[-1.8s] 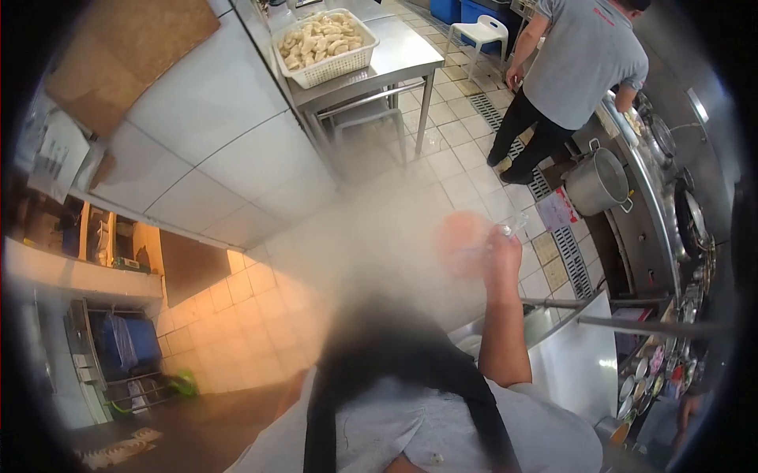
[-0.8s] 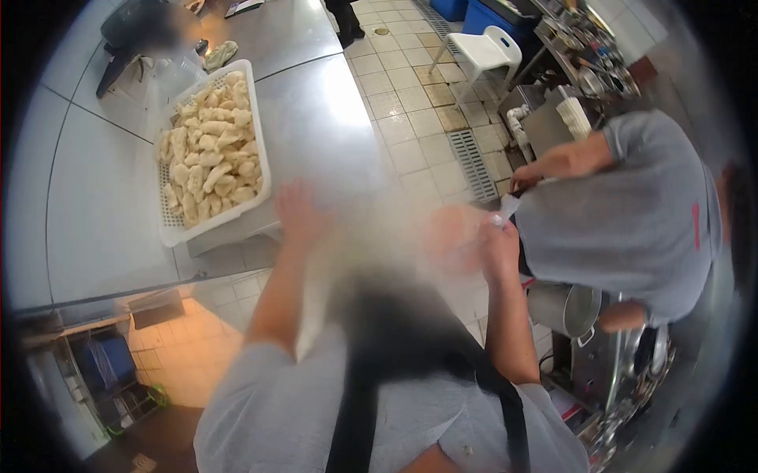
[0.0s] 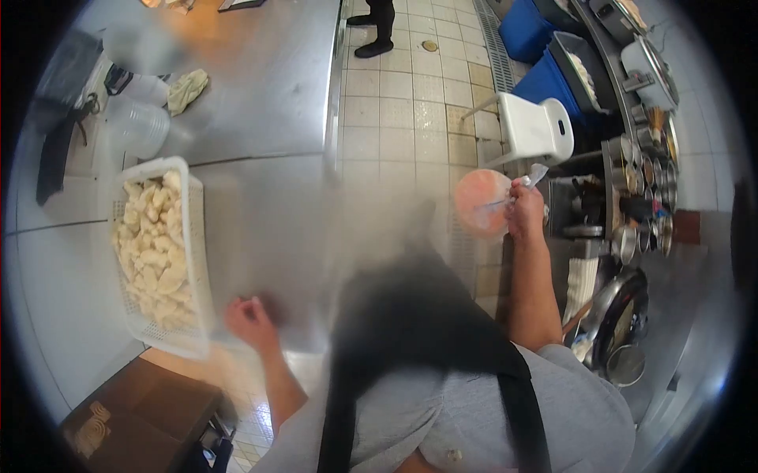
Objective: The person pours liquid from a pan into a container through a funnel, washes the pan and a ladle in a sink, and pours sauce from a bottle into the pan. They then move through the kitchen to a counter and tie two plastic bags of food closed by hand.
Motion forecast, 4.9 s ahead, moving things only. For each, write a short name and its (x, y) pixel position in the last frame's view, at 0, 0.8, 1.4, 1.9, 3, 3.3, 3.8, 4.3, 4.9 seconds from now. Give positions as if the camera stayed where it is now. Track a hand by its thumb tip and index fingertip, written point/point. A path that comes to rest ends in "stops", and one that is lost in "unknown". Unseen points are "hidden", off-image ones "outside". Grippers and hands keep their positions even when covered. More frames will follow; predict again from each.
plastic-wrapped orange food bowl: (483, 201) (522, 33) outside outside outside outside outside outside outside
clear plastic carrier bag with blue strip: (496, 203) (532, 38) outside outside outside outside outside outside outside
left hand: (255, 298)/(250, 303) (382, 42)/(379, 39) (401, 41)/(398, 46) outside outside outside outside outside outside
right hand: (515, 182)/(514, 179) (543, 34)/(542, 31) outside outside outside outside outside outside unknown

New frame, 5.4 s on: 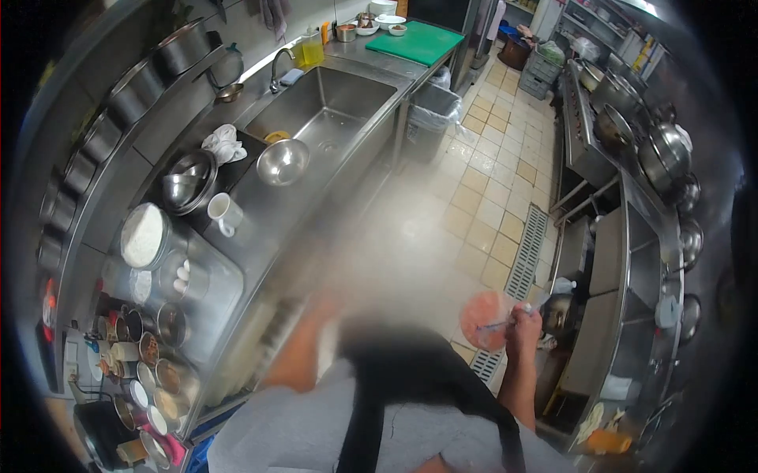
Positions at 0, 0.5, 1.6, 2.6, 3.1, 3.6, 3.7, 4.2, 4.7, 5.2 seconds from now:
plastic-wrapped orange food bowl: (487, 319) (490, 149) (423, 19) (423, 5) stops
clear plastic carrier bag with blue strip: (497, 324) (502, 156) (426, 19) (416, 21) (417, 21) (418, 21) (418, 21) (415, 31) (408, 28) (416, 56)
left hand: (346, 293)/(343, 286) (380, 203)/(375, 198) (425, 29)/(419, 23) (416, 22)/(412, 24) (418, 19)/(415, 21) (427, 28)/(422, 25) (427, 28)/(421, 23) (389, 35)/(387, 28) (392, 25)/(388, 26) (390, 55)/(387, 57)
right hand: (516, 310)/(516, 308) (511, 144)/(512, 145) (419, 14)/(417, 16) (423, 33)/(421, 27) (419, 30)/(419, 24) (428, 25)/(424, 18) (428, 25)/(423, 17) (432, 32)/(425, 25) (419, 26)/(418, 28) (427, 49)/(429, 49)

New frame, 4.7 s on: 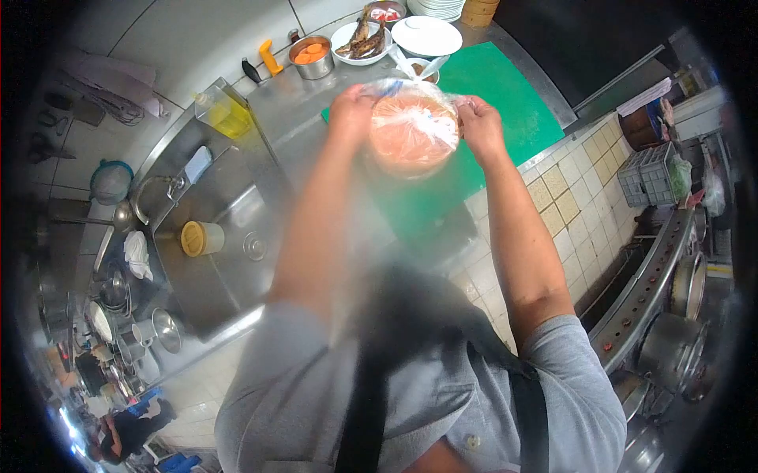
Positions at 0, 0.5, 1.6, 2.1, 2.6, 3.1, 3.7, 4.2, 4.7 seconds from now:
plastic-wrapped orange food bowl: (413, 130) (413, 130) (461, 125) (485, 133) stops
clear plastic carrier bag with blue strip: (412, 109) (412, 174) (400, 157) (409, 158) (409, 158) (409, 158) (391, 170) (387, 175) (388, 192)
clear lidded tub of yellow broth: hidden hidden (402, 150) (402, 150) (402, 150) (402, 150) (402, 150) (394, 159) (393, 164)
left hand: (373, 93)/(370, 86) (362, 149)/(362, 144) (406, 186)/(385, 162) (408, 172)/(392, 151) (406, 148)/(397, 141) (405, 148)/(394, 152) (384, 182)/(363, 157) (400, 197)/(376, 159) (400, 199)/(378, 158)
right hand: (456, 102)/(453, 102) (453, 154)/(462, 151) (477, 148)/(497, 144) (484, 155)/(496, 140) (425, 180)/(432, 155) (419, 177)/(427, 150) (418, 163)/(420, 158) (403, 168)/(409, 157) (413, 134)/(416, 135)

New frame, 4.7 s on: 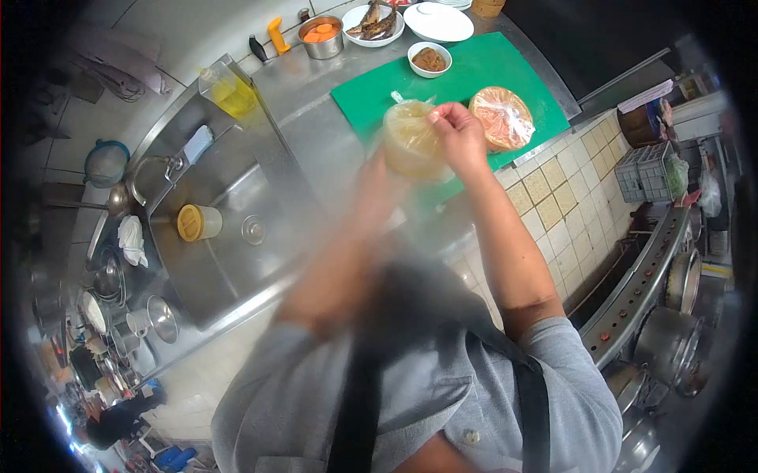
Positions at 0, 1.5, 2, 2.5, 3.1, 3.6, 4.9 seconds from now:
clear lidded tub of yellow broth: (416, 140) (435, 163) (425, 155) stops
clear plastic bag with yellow strip: (423, 123) (453, 151) (439, 148) (440, 142) (440, 142) (440, 148) (423, 126)
left hand: (415, 178)/(392, 136) (417, 192)/(407, 177) (428, 164)/(424, 160) (437, 176)/(427, 161) (424, 159)/(420, 148) (405, 159)/(414, 144) (393, 129)/(396, 115)
right hand: (430, 114)/(432, 115) (457, 160)/(458, 158) (451, 184)/(459, 176) (441, 170)/(447, 172) (435, 175)/(441, 168) (468, 164)/(468, 150) (446, 123)/(444, 122)

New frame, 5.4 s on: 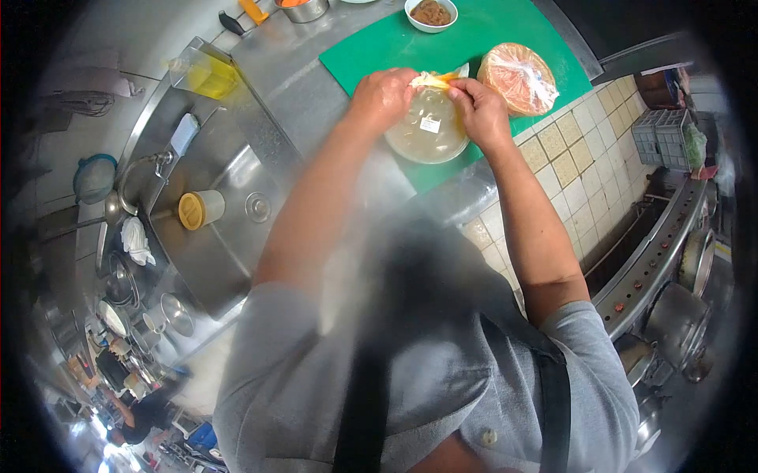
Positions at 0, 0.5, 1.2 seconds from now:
clear lidded tub of yellow broth: (426, 124) (428, 126) (456, 130)
clear plastic bag with yellow strip: (431, 82) (412, 77) (405, 170)
left hand: (416, 84)/(414, 77) (410, 78)/(403, 84) (399, 177)/(400, 174)
right hand: (452, 90)/(453, 82) (448, 81)/(451, 73) (493, 106)/(494, 114)

